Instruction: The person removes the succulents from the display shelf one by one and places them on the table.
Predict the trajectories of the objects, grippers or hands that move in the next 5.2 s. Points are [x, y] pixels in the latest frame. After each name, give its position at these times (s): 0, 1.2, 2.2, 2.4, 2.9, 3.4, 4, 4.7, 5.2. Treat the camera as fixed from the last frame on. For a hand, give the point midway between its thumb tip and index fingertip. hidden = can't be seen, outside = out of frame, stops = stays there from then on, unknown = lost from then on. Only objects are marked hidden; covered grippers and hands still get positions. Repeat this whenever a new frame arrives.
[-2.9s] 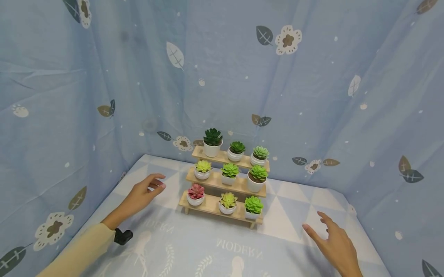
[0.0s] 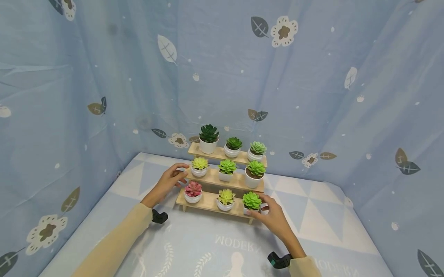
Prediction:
green succulent in square white pot: [251, 203] [253, 204] [275, 203] [278, 204] [286, 209] [295, 216] [303, 224] [311, 231] [314, 233]
right hand: [247, 202] [250, 203] [273, 201] [276, 203] [285, 208] [293, 215] [301, 223] [310, 230] [313, 231]

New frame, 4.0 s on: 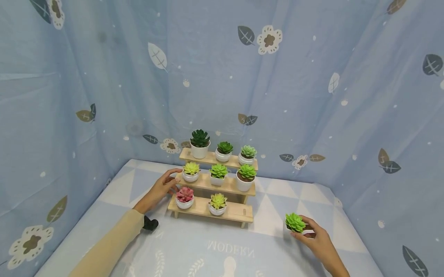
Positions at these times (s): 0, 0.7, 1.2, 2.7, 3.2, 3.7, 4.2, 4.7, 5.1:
green succulent in square white pot: [293, 225] [302, 231] [305, 233] [314, 239] stops
right hand: [293, 224] [302, 231] [304, 232] [316, 239] [316, 237] [321, 223] [305, 212] [285, 211] [273, 208]

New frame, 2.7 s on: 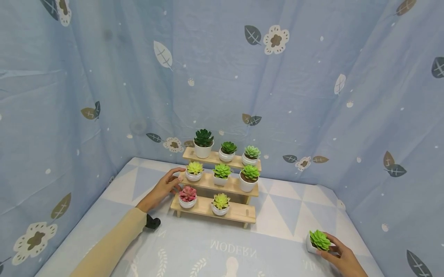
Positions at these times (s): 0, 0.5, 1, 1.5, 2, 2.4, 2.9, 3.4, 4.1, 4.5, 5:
right hand: [318, 241] [319, 240] [325, 225] [309, 214] [288, 213] [276, 209] [262, 206] [253, 205] [241, 206] [234, 205] [226, 204]

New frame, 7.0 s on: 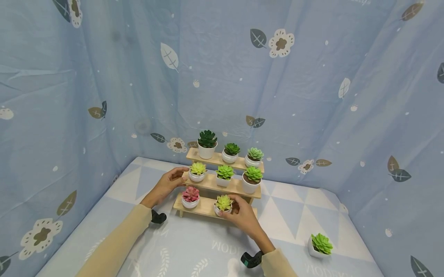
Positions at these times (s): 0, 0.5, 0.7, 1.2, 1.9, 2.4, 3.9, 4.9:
yellow-green succulent in round white pot: [223, 205] [224, 206] [226, 206] [232, 206] [235, 207] [238, 209] [254, 214] [267, 224]
right hand: [220, 205] [221, 205] [223, 205] [229, 205] [231, 206] [234, 208] [250, 213] [263, 222]

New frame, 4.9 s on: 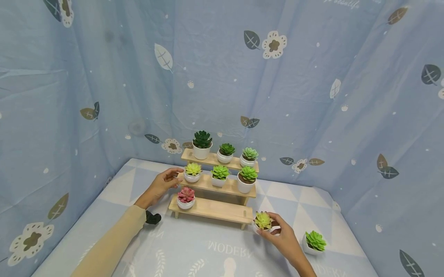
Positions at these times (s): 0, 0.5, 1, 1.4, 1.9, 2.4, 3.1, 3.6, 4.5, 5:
yellow-green succulent in round white pot: [262, 222] [271, 228] [276, 231] [280, 234] [281, 237] stops
right hand: [259, 221] [268, 226] [273, 229] [277, 232] [278, 236] [279, 238] [279, 233] [279, 222] [258, 207] [246, 205]

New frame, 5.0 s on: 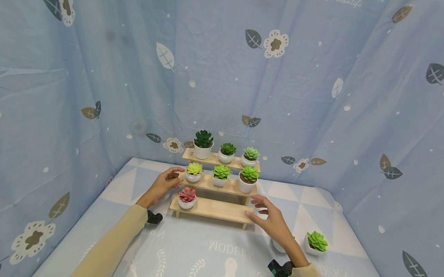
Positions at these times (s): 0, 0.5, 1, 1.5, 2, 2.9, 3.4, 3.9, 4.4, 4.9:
right hand: [247, 205] [231, 204] [217, 202] [208, 198] [197, 198] [186, 197] [183, 197] [183, 196] [184, 198] [185, 200]

